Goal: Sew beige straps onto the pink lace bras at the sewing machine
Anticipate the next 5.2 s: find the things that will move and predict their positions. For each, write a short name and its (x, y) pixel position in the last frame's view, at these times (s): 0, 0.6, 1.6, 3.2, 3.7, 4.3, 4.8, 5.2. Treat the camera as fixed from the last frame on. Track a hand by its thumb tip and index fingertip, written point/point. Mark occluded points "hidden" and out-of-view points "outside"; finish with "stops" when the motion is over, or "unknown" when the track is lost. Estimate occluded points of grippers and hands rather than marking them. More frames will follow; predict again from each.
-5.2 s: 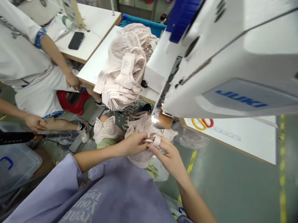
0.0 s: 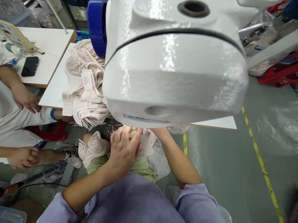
pink lace bra with beige straps: (142, 141) (138, 141) (135, 141) (137, 140) (135, 140) (126, 149) (117, 149) (120, 146)
left hand: (139, 142)/(141, 128) (131, 139)/(127, 126) (124, 134)/(120, 126) unknown

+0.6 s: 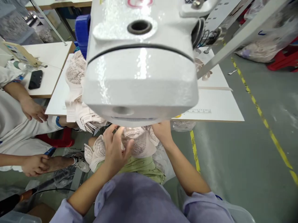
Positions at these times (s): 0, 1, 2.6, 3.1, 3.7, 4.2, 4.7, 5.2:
pink lace bra with beige straps: (139, 141) (136, 141) (139, 141) (137, 140) (128, 150) (120, 151) (122, 148) (121, 145)
left hand: (131, 139)/(126, 127) (124, 135)/(120, 128) unknown

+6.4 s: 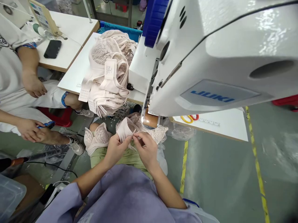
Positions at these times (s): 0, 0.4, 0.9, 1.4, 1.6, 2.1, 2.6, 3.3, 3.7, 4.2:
pink lace bra with beige straps: (137, 129) (138, 130) (140, 130) (142, 133) (142, 133) (142, 133) (145, 133) (148, 133) (149, 134) (147, 136)
left hand: (131, 136)/(130, 138) (133, 141)/(129, 146) (136, 141)/(130, 147) (137, 143)/(134, 147) (137, 143)/(132, 147) (137, 142)/(133, 145) (142, 146)/(136, 149) (144, 145)/(134, 148) (146, 142)/(140, 143) (126, 138)/(134, 125)
right hand: (135, 137)/(133, 135) (137, 142)/(137, 144) (138, 142)/(138, 144) (139, 144)/(139, 145) (140, 145)/(140, 146) (147, 144)/(144, 140) (148, 146)/(147, 143) (145, 146)/(144, 148) (146, 145)/(142, 143) (158, 141)/(154, 138)

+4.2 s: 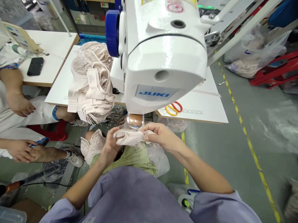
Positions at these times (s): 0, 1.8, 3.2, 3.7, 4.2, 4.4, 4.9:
pink lace bra with beige straps: (133, 136) (132, 124) (128, 122) (132, 122) (131, 122) (132, 124) (138, 136)
left hand: (112, 141)/(122, 127) (134, 135)/(138, 122) (134, 130)/(134, 118) (135, 130)/(136, 117) (134, 131)/(135, 117) (134, 132)/(131, 114) (144, 156)/(139, 138)
right hand: (142, 138)/(139, 136) (147, 123)/(141, 121) unknown

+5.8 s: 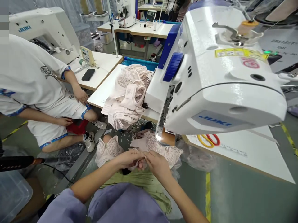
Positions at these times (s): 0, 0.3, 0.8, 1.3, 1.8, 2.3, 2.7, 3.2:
red and yellow scissors: (206, 139) (206, 139) (206, 139) (204, 140) (200, 165) (159, 166) (163, 168) (155, 165)
left hand: (145, 151)/(141, 162) (142, 149)/(141, 158) (143, 148)/(141, 157) (142, 149)/(140, 158) (140, 144)/(141, 152) (145, 146)/(143, 154) (142, 147)/(144, 151) (143, 144)/(140, 151)
right hand: (147, 156)/(144, 157) (145, 152)/(145, 147) (144, 153)/(141, 152) (203, 138)/(204, 141) (198, 165)/(200, 158) (159, 170)/(160, 161) (164, 172)/(162, 164) (156, 171)/(156, 159)

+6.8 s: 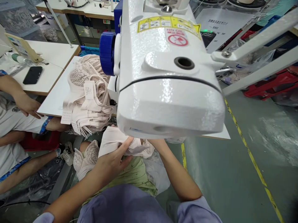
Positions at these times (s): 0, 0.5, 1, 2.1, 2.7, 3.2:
pink lace bra with beige straps: (125, 142) (126, 143) (128, 145) (131, 145) (141, 159) (141, 157)
left hand: (129, 155)/(131, 138) (128, 154)/(131, 139) (128, 156)/(128, 137) (134, 163)/(124, 137) (139, 193)/(144, 173) (136, 173)/(139, 170)

